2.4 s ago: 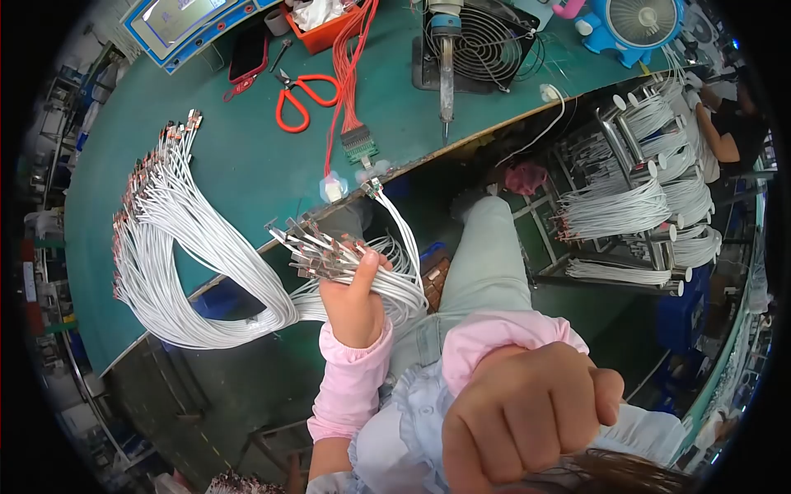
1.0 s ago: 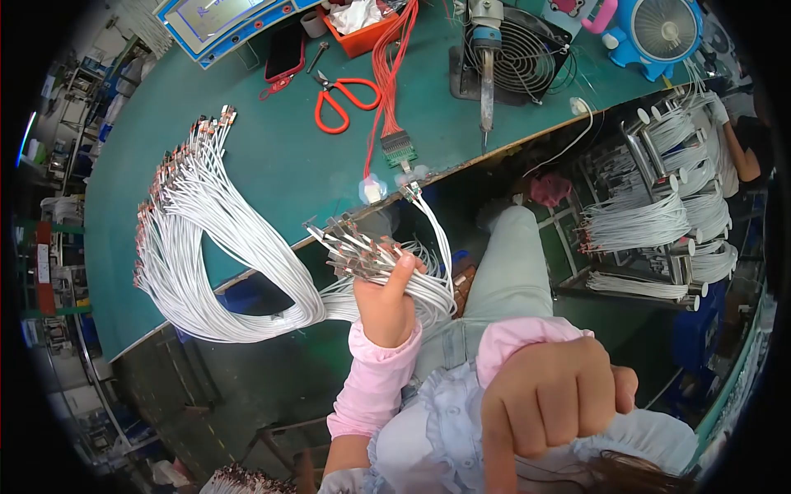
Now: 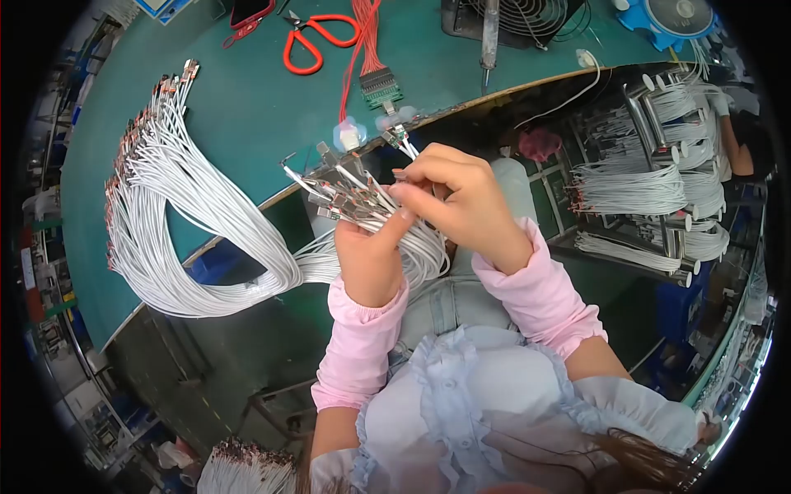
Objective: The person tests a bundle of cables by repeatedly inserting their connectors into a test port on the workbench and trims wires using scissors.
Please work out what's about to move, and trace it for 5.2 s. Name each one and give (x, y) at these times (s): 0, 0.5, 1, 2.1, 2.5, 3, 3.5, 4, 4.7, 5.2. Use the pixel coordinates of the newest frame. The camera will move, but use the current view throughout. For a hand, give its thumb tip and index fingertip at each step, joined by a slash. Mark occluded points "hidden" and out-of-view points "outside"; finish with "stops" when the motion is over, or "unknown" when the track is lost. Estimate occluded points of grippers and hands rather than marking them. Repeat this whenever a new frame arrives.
bundle of white cables: (363, 210) (351, 216) (347, 208) (339, 215) (338, 221) (347, 225) (353, 221) (334, 249) (361, 228) (365, 223)
left hand: (407, 207)/(389, 185) (374, 203)/(358, 185) (372, 197)/(356, 181) (360, 194)/(346, 182) (364, 205)/(347, 191) (379, 208)/(364, 195) (375, 206)/(365, 193) (312, 223)/(299, 209) (394, 218)/(371, 194) (400, 224)/(378, 196)
right hand: (406, 186)/(407, 176) (408, 125)/(408, 153) (398, 131)/(394, 160) (417, 120)/(416, 128) (406, 138)/(408, 157) (415, 126)/(413, 136) (411, 125)/(409, 139) (501, 150)/(499, 159) (403, 132)/(406, 155) (399, 133)/(402, 155)

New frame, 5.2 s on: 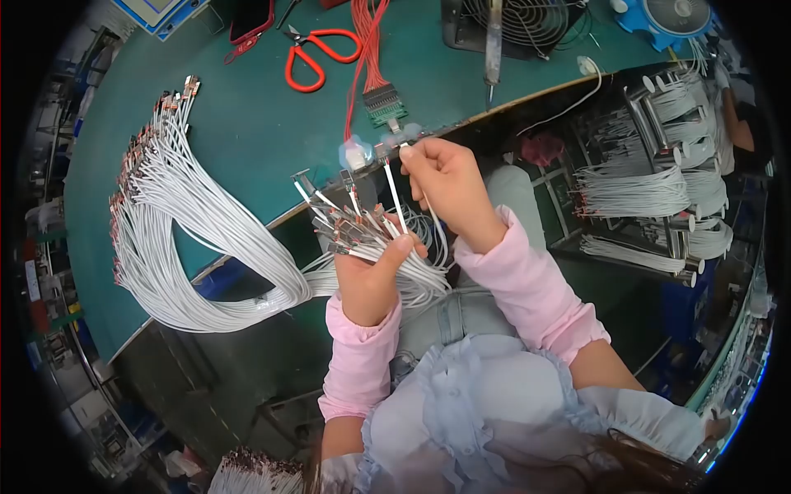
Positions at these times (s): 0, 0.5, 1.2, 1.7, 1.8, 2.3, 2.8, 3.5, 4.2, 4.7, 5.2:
bundle of white cables: (373, 242) (391, 258) (353, 246) (354, 225) (354, 224) (359, 229) (361, 224) (358, 231) (376, 233) (365, 231) (370, 224)
left hand: (408, 242)/(386, 215) (431, 262)/(412, 237) (369, 232)/(353, 214) (371, 208)/(355, 191) (374, 207)/(359, 191) (385, 209)/(374, 195) (384, 204)/(371, 194) (380, 215)/(366, 203) (408, 221)/(392, 203) (406, 218)/(390, 201) (398, 217)/(386, 200)
right hand: (404, 151)/(407, 173) (432, 176)/(419, 181) (411, 138)/(406, 164) (400, 146)/(401, 176) (400, 143)/(399, 173) (411, 174)/(411, 169) (420, 153)/(424, 156) (406, 148)/(409, 172) (402, 148)/(406, 174) (422, 153)/(425, 156) (409, 164)/(411, 183)

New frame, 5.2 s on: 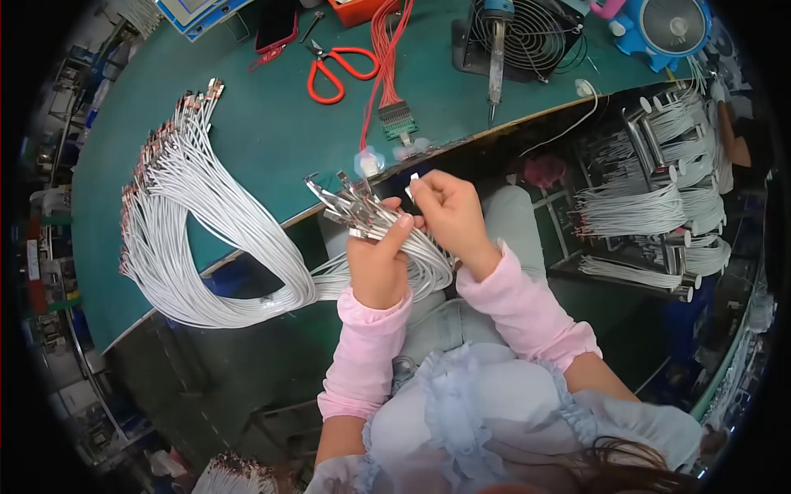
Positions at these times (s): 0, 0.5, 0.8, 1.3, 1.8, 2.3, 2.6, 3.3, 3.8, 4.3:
bundle of white cables: (381, 226) (379, 220) (377, 224) (373, 228) (363, 223) (369, 222) (371, 222) (371, 226) (385, 228) (372, 228)
left hand: (406, 221)/(396, 205) (404, 220)/(398, 199) (407, 224)/(398, 202) (406, 227)/(391, 207) (381, 214)/(370, 199) (389, 214)/(379, 196) (389, 213)/(380, 194) (390, 214)/(381, 202) (404, 218)/(393, 204) (395, 217)/(385, 206)
right hand: (418, 173)/(419, 192) (416, 161)/(415, 182) (417, 159)/(419, 175) (416, 215)/(414, 201) (421, 152)/(422, 167) (417, 160)/(416, 180) (416, 154)/(414, 175) (419, 156)/(420, 168) (415, 165)/(416, 190) (410, 161)/(409, 183)

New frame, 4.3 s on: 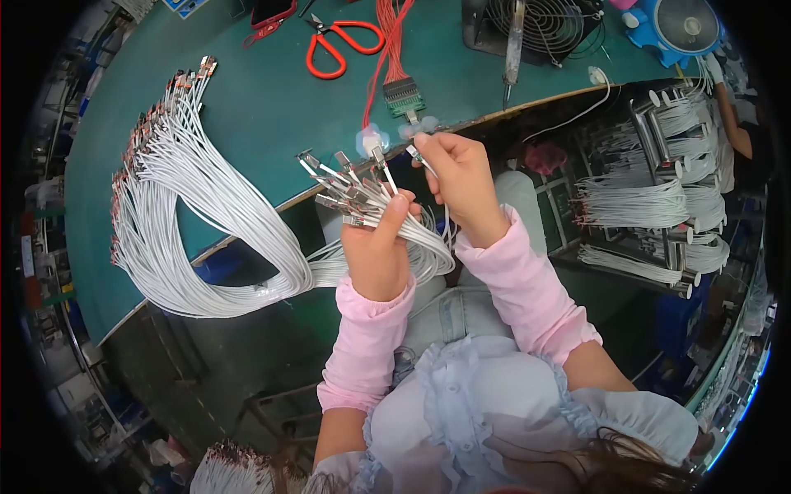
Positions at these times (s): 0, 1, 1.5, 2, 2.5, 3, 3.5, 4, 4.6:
bundle of white cables: (376, 212) (386, 205) (392, 208) (388, 206) (389, 214) (408, 214) (384, 213) (384, 210) (379, 206)
left hand: (401, 201)/(389, 189) (407, 193)/(396, 182) (414, 199)/(405, 186) (406, 200)/(396, 184) (407, 204)/(395, 189) (434, 204)/(424, 191) (400, 199)/(388, 187) stops
right hand: (418, 141)/(416, 165) (428, 146)/(429, 166) (441, 129)/(438, 132) (427, 131)/(422, 149) (420, 137)/(421, 164) (418, 154)/(434, 151) (423, 135)/(430, 152) (433, 142)/(426, 169) (426, 137)/(421, 166)

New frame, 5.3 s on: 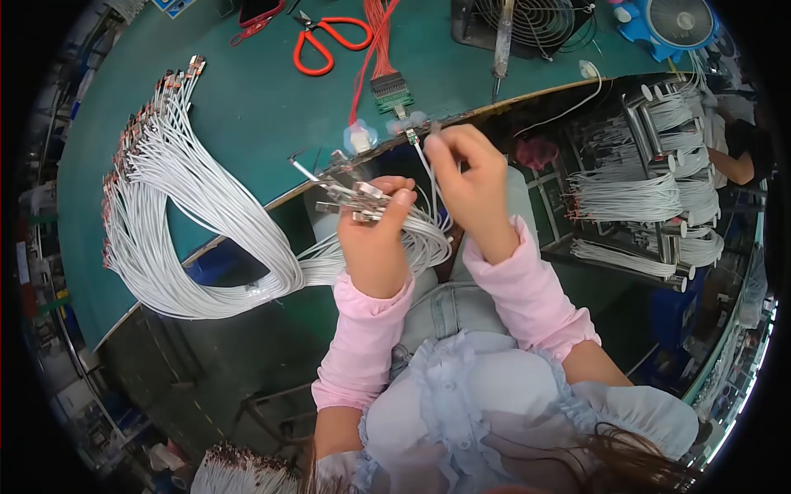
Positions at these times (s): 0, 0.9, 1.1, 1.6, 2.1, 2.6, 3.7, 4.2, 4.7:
left hand: (408, 197)/(393, 180) (388, 188)/(377, 179) (387, 187)/(373, 177) (404, 190)/(395, 179) (391, 193)/(382, 178) (397, 189)/(388, 175) (404, 196)/(393, 182) (399, 204)/(390, 184) (402, 202)/(383, 183)
right hand: (421, 148)/(425, 148) (416, 134)/(413, 163) (411, 128)/(407, 156) (418, 146)/(422, 151) (413, 141)/(412, 159) (416, 136)/(415, 155) (424, 139)/(431, 136) (409, 144)/(410, 169) (424, 131)/(424, 142)

